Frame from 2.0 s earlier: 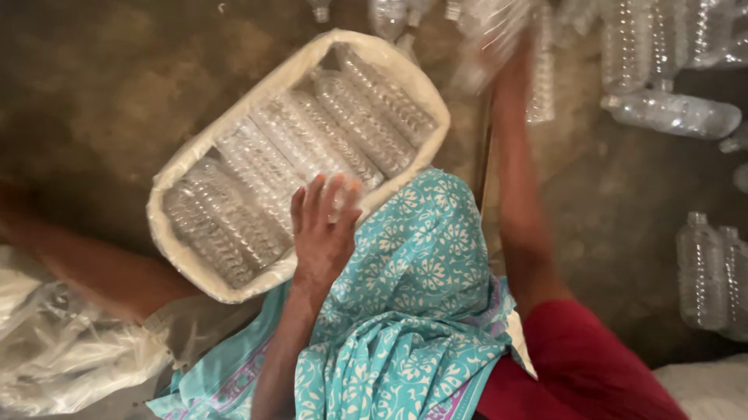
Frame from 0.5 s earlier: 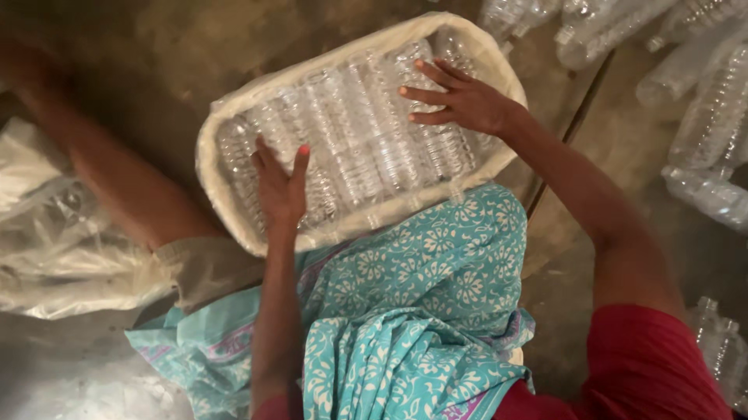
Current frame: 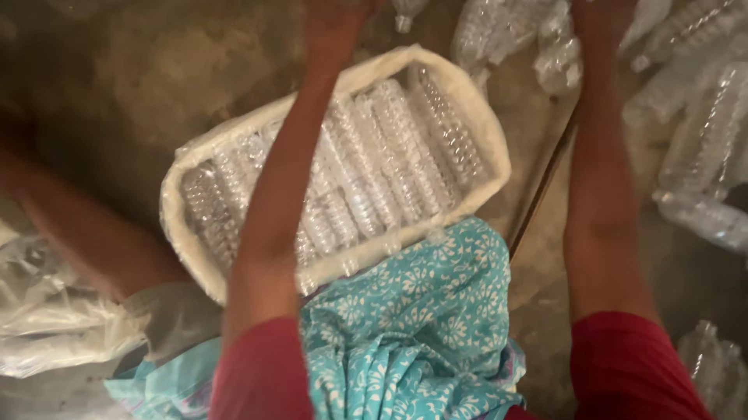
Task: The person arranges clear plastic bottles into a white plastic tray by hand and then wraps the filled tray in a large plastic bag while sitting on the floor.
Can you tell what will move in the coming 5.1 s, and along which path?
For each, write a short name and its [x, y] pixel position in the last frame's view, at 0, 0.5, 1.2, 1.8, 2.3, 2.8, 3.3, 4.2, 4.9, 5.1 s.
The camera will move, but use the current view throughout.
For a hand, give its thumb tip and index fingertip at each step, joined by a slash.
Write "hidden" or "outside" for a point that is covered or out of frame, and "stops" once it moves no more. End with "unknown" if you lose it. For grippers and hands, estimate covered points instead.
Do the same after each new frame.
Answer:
white plastic bag with rolled rim: [337, 173] [337, 173] [316, 172] [334, 173] [324, 173] [324, 173] [324, 173] [307, 194] [272, 231] [272, 231]
clear ribbed plastic bottle: [468, 84] [405, 109] [399, 124] [410, 123] [410, 123] [410, 123] [398, 143] [393, 144] [378, 142] [378, 142]
clear ribbed plastic bottle: hidden hidden [216, 222] [221, 221] [208, 217] [221, 222] [229, 221] [235, 220] [223, 225] [245, 217]
clear ribbed plastic bottle: hidden hidden hidden hidden [479, 41] [493, 279] [522, 345] [522, 345] [529, 308] [488, 317]

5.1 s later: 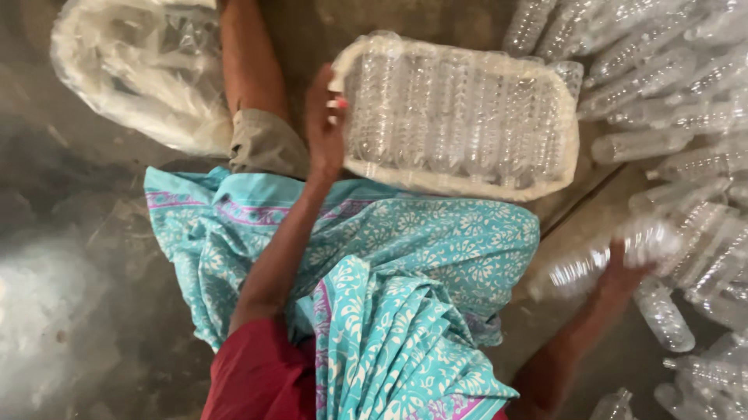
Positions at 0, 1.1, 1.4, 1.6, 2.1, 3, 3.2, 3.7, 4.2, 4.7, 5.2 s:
white plastic bag with rolled rim: [456, 119] [467, 97] [489, 92] [489, 92] [489, 91] [487, 72] [486, 74] [488, 54] [489, 46] [492, 55] [473, 77]
clear ribbed plastic bottle: [608, 259] [357, 37] [362, 47] [363, 49] [368, 45] [369, 38] [373, 30] [375, 25] [377, 23] [379, 23] outside
left hand: [352, 109]/[334, 76] [330, 76]/[338, 57] [305, 51]/[308, 38] outside [397, 12]/[400, 9] outside outside outside outside [378, 4]/outside [327, 82]/[334, 73]
right hand: [614, 242]/[652, 238] [352, 132]/[319, 107] [360, 133]/[329, 110] [357, 133]/[328, 104] [358, 130]/[335, 101] [358, 129]/[336, 103] [359, 124]/[335, 96] [359, 121]/[337, 96] [359, 118]/[336, 92] [356, 112]/[338, 91] [356, 95]/[341, 77]

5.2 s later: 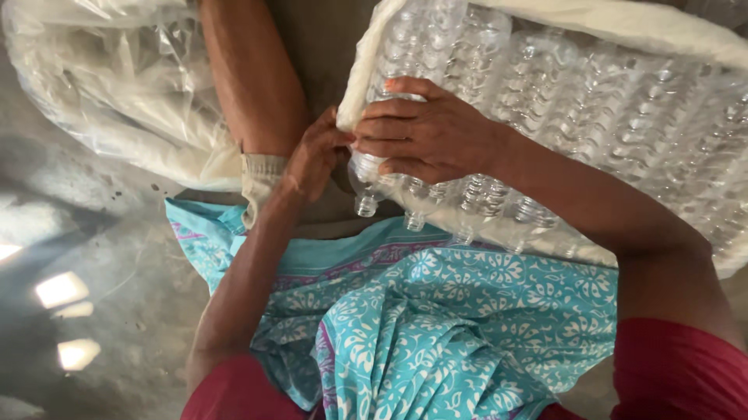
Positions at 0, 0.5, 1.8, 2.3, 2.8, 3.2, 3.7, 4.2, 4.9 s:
white plastic bag with rolled rim: [549, 128] [542, 133] [575, 138] [558, 131] [579, 132] [572, 111] [543, 108] [540, 106] [518, 129]
clear ribbed plastic bottle: outside outside outside outside outside outside [735, 166] [734, 165] [726, 180]
clear ribbed plastic bottle: [392, 99] [385, 109] [405, 107] [420, 93] [383, 74] stops
left hand: [347, 131]/[357, 114] [342, 181]/[356, 162] [370, 148]/[338, 106] [377, 169]/[345, 116] [695, 234]/outside [705, 229]/outside [706, 223]/outside [706, 215]/outside [700, 216]/outside
right hand: [382, 170]/[361, 147] [376, 170]/[358, 149] [383, 151]/[362, 116] [411, 140]/[403, 109] outside outside outside outside [693, 273]/[712, 261]

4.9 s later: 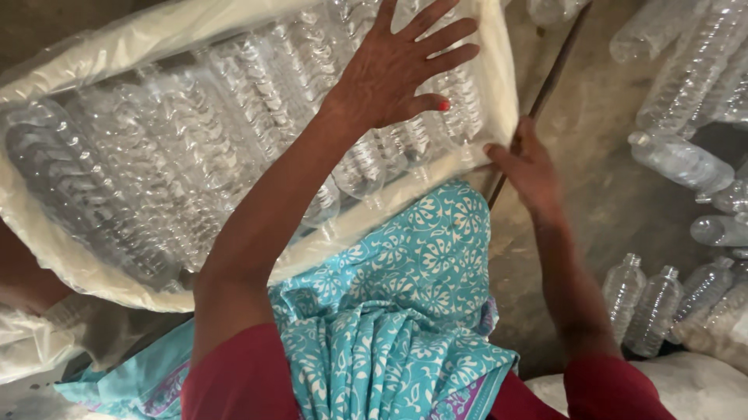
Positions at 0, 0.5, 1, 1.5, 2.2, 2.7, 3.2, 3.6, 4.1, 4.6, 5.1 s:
white plastic bag with rolled rim: [251, 146] [251, 137] [261, 137] [287, 151] stops
clear ribbed plastic bottle: [458, 64] [445, 59] [430, 74] [404, 77] [404, 77] hidden hidden hidden hidden hidden hidden
clear ribbed plastic bottle: hidden outside [554, 40] [533, 162] [464, 245] [383, 122] [382, 109] [365, 118] stops
clear ribbed plastic bottle: hidden hidden hidden hidden [556, 122] [432, 97] [416, 82] stops
clear ribbed plastic bottle: hidden hidden hidden hidden [515, 142] [515, 142] [504, 99] [564, 122] [315, 156] [330, 154] [309, 157]
clear ribbed plastic bottle: hidden hidden hidden hidden [587, 86] [587, 86] [587, 86] [587, 86] [589, 79] [597, 136] [237, 176]
clear ribbed plastic bottle: hidden hidden hidden hidden [656, 188] [656, 188] [656, 188] [656, 188] [656, 188] [656, 188] [633, 133]
left hand: [445, 110]/[473, 45] [442, 115]/[470, 52] [441, 112]/[467, 53] [497, 234]/[498, 150] [462, 273]/[441, 198] [413, 150]/[361, 111] [409, 142]/[356, 109] [478, 206]/[425, 143] [338, 186]/[273, 148] [359, 176]/[295, 149] [283, 213]/[205, 175]
right hand: [490, 148]/[498, 129] [524, 119]/[524, 104] [540, 33]/outside [504, 205]/[552, 169] [524, 172]/[579, 152] [424, 141]/[467, 101] [502, 100]/[545, 70] [521, 184]/[549, 155] [532, 61]/[547, 58] [539, 185]/[594, 160] [581, 132]/[626, 90]

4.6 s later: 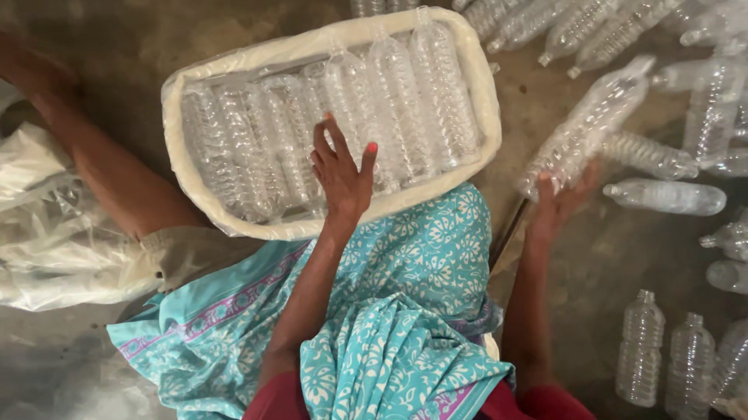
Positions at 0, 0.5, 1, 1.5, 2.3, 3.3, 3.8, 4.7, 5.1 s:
clear ribbed plastic bottle: [588, 128] [281, 119] [292, 133] [297, 126] stops
clear ribbed plastic bottle: [646, 155] [631, 152] [587, 147] [401, 145] [260, 151] [244, 128] stops
clear bluish plastic bottle: [667, 196] [667, 196] [667, 196] [667, 196] [628, 185] [179, 152] [214, 150] [190, 125] [190, 125]
clear ribbed plastic bottle: hidden hidden hidden hidden [502, 156] [502, 156] [502, 156] [619, 111] [583, 95]
left hand: [377, 146]/[328, 115] [309, 167]/[252, 124] [311, 154]/[259, 130] [398, 210]/[373, 147] [275, 180]/[241, 168] [233, 183]/[161, 153] [237, 169]/[190, 150] outside outside/[433, 411]
right hand: [538, 178]/[590, 160] [584, 150]/[625, 114] [554, 159]/[565, 127] [438, 225]/[440, 205] [568, 199]/[592, 186] [332, 215]/[323, 168] [341, 198]/[328, 164] [603, 149]/[636, 142] [574, 140]/[606, 123]

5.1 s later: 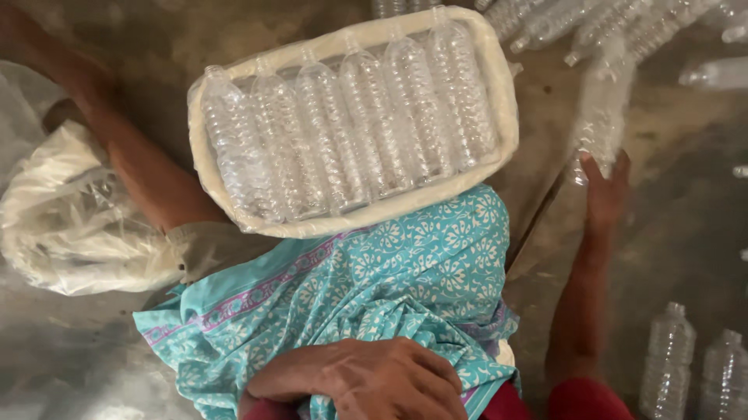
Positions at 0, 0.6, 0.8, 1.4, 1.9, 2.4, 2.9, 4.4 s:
white plastic bag with rolled rim: [353, 123] [353, 123] [328, 131] [325, 138] [328, 131] [332, 124] [315, 128] [334, 129]
clear ribbed plastic bottle: [463, 90] [456, 90] [459, 108] [464, 100] [462, 105] [462, 102] [461, 102] [455, 116]
clear ribbed plastic bottle: [602, 113] [512, 74] [519, 81] [526, 80] [523, 65] [522, 65] [513, 69] [514, 79]
left hand: outside [497, 147]/[534, 96] [502, 134]/[545, 84] [509, 127]/[544, 73] [505, 132]/[549, 72] [501, 136]/[547, 72] [507, 126]/[544, 63] [506, 127]/[541, 70]
right hand: [589, 158]/[624, 142] [534, 120]/[532, 104] [535, 138]/[530, 124] [538, 27]/[520, 31] outside outside [544, 47]/[527, 54] unknown

